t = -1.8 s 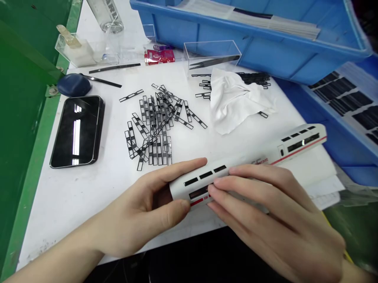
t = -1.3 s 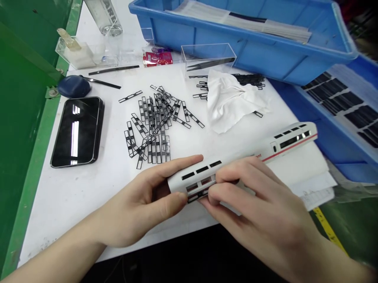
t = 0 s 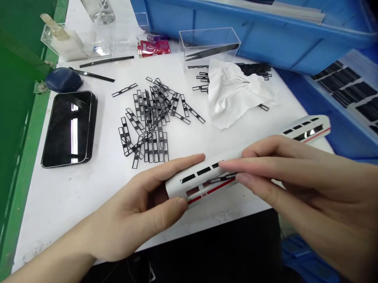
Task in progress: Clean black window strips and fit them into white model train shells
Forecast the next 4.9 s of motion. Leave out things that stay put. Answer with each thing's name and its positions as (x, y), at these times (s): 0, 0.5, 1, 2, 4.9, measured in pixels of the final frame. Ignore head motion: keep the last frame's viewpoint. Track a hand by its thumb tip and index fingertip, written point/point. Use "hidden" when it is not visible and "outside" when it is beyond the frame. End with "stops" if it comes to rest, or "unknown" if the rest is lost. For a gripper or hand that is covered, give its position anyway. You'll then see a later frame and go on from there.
white model train shell: (249, 157) (254, 160) (257, 159) (257, 160) hidden
short black window frame: (221, 179) (213, 184) (207, 188) (209, 189) hidden
left hand: (191, 201)/(204, 161) (194, 200)/(205, 161) (195, 201)/(207, 161) (202, 195)/(207, 167) unknown

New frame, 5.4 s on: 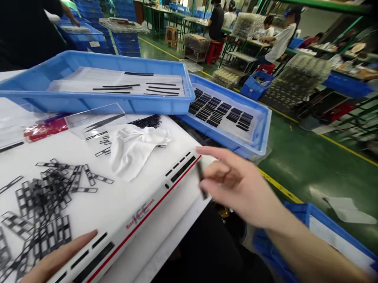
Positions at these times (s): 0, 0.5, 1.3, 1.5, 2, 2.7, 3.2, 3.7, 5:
white model train shell: hidden (146, 211) (137, 220) (137, 218) (136, 215) (124, 201) (110, 190) (114, 195) (108, 185)
short black window strip: (201, 179) (119, 248) (96, 282) (97, 272) (96, 273) (88, 278) outside outside (71, 275)
right hand: (203, 183)/(198, 153) (132, 239)/(130, 227) (118, 263)/(113, 272) (113, 256)/(112, 262) (118, 257)/(129, 253) outside/(77, 267) outside/(65, 266) outside/(56, 279) (60, 277)/(59, 248)

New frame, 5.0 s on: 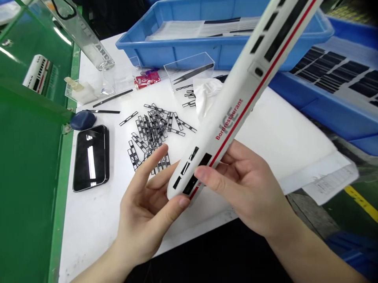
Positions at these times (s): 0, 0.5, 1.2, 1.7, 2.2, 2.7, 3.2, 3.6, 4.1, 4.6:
white model train shell: (239, 106) (233, 103) (220, 105) (218, 104) (216, 104) (220, 115) (249, 112) (240, 113) (298, 122) (327, 106)
short black window strip: (196, 175) (196, 172) (195, 166) (195, 168) (194, 167) (196, 170) (198, 181) (202, 179) (233, 195) (258, 187)
left hand: (186, 195)/(164, 148) (186, 191)/(169, 153) (192, 197)/(178, 154) (194, 197)/(187, 158) (195, 195)/(183, 153) (191, 195)/(178, 151) (192, 189)/(183, 156) (196, 188)/(184, 158) (216, 201)/(199, 166) (247, 230)/(234, 159)
right hand: (196, 170)/(195, 149) (192, 178)/(190, 151) (186, 183)/(185, 166) (186, 187)/(187, 167) (182, 191)/(186, 168) (189, 176)/(185, 163) (202, 177)/(203, 155) (216, 167)/(209, 153) (264, 179)/(246, 167) (246, 217)/(238, 171)

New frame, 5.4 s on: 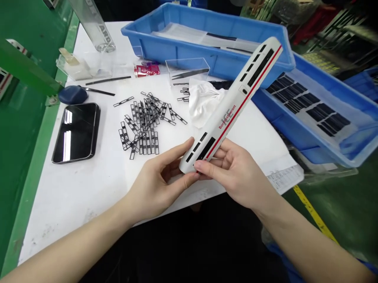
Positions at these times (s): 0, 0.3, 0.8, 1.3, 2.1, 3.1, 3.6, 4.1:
white model train shell: (230, 110) (232, 107) (263, 100) (272, 110) outside (187, 156) (190, 154) (182, 157)
short black window strip: (206, 149) (204, 147) (201, 151) (208, 156) (288, 130) hidden hidden hidden
white cleaning cloth: (206, 102) (206, 102) (206, 102) (206, 102) (206, 102) (206, 102) (222, 97) (239, 92)
left hand: (201, 176)/(198, 139) (200, 171)/(199, 138) (193, 162)/(196, 136) (196, 165)/(202, 138) (160, 122)/(195, 114) (183, 166)/(188, 150) (192, 155)/(192, 148) (204, 153)/(193, 153)
right hand: (193, 161)/(195, 147) (191, 160)/(195, 146) (218, 134)/(217, 128) (224, 140)/(228, 126) (326, 93)/(319, 83) (189, 93)/(184, 95) unknown

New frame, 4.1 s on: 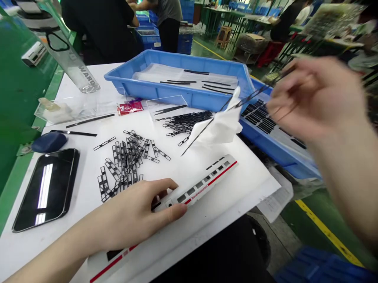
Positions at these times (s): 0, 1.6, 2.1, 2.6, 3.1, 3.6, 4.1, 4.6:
white model train shell: (168, 208) (176, 217) (185, 219) (184, 224) (189, 217) (195, 208) (192, 205) (190, 207)
white cleaning cloth: (217, 127) (197, 156) stops
long black window frame: (260, 91) (222, 196) (220, 193) (218, 190) (214, 188) (211, 178) (206, 177) (206, 177)
left hand: (188, 204)/(180, 196) (182, 225)/(186, 192) (176, 231)/(199, 197) (199, 214)/(199, 206) (194, 230)/(199, 203) (198, 235)/(198, 190) (191, 227)/(197, 194) (192, 220)/(194, 184)
right hand: (280, 76)/(280, 86) (256, 158)/(253, 161) unknown

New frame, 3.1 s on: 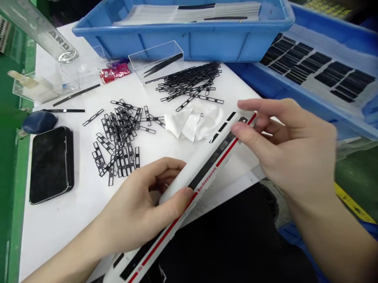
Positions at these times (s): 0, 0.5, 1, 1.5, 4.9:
white model train shell: (186, 189) (191, 179) (188, 176) (185, 178) (169, 172)
long black window frame: (217, 156) (211, 142) (205, 142) (205, 142) (187, 146)
left hand: (193, 201)/(198, 174) (197, 207)/(195, 158) (189, 198)/(195, 163) (190, 191)/(191, 153) (168, 175)/(174, 151)
right hand: (232, 129)/(241, 104) (194, 176)/(194, 154) (191, 186)/(187, 158) (188, 170)/(195, 153) unknown

